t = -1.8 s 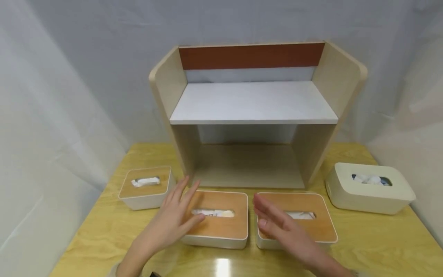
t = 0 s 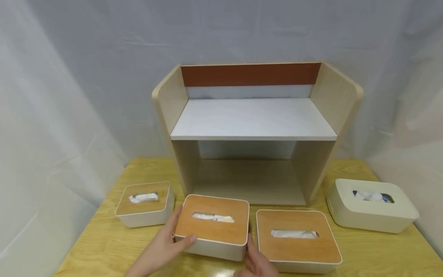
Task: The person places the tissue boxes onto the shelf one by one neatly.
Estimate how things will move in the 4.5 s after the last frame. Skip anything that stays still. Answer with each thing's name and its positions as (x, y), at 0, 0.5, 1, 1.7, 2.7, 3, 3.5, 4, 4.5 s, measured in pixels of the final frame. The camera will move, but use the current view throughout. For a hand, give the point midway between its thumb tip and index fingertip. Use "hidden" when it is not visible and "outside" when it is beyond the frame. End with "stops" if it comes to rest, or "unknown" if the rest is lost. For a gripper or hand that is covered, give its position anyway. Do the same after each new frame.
white tissue box with wooden lid: (213, 226) (216, 213) (221, 203) (221, 191) (221, 190) (220, 190) (219, 188) (220, 182) (220, 179)
left hand: (184, 216) (189, 201) (197, 192) (197, 182) (195, 187) (191, 192) (190, 199) (193, 195) (193, 190)

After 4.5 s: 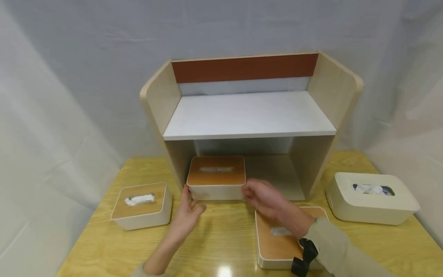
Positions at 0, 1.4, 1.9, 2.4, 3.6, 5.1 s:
white tissue box with wooden lid: (295, 237) (295, 237) (295, 237) (295, 237) (295, 237) (285, 224)
left hand: (190, 190) (190, 183) (194, 188) (208, 190) (255, 224) (250, 221)
right hand: (241, 188) (238, 180) (246, 178) (272, 182) (307, 201) (300, 219)

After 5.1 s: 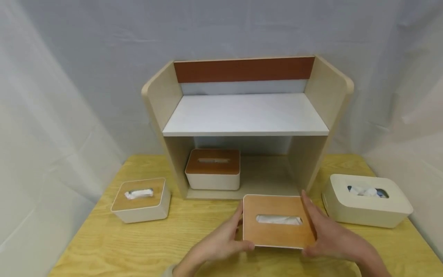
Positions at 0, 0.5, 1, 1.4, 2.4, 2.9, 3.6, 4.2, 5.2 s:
white tissue box with wooden lid: (278, 222) (275, 212) (274, 206) (274, 204) (274, 197) (274, 195) (273, 187) (272, 184) (270, 175)
left hand: (244, 217) (240, 208) (239, 202) (239, 202) (238, 205) (238, 204) (238, 204) (240, 203) (241, 192)
right hand: (293, 217) (290, 209) (289, 203) (290, 202) (291, 201) (292, 199) (292, 193) (291, 193) (287, 194)

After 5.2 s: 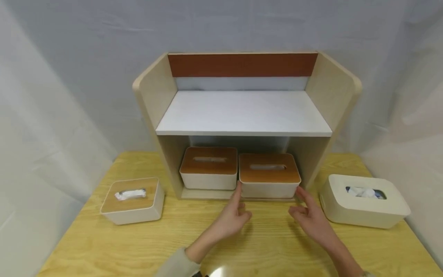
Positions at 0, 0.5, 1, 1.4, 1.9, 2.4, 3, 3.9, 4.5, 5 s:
large cream tissue box: (364, 201) (364, 201) (364, 201) (364, 201) (364, 201) (364, 201) (364, 201) (365, 201) (374, 203) (386, 204)
left hand: (239, 193) (239, 189) (239, 188) (246, 193) (278, 208) (308, 213) (325, 205) (328, 210) (335, 216) (341, 224)
right hand: (285, 195) (284, 192) (283, 192) (288, 195) (318, 191) (350, 186) (391, 190) (375, 201) (391, 203) (404, 203)

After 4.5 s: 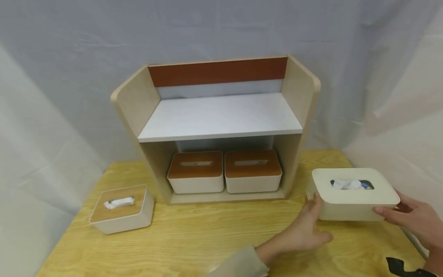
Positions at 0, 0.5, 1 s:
right hand: (369, 193) (380, 192) unknown

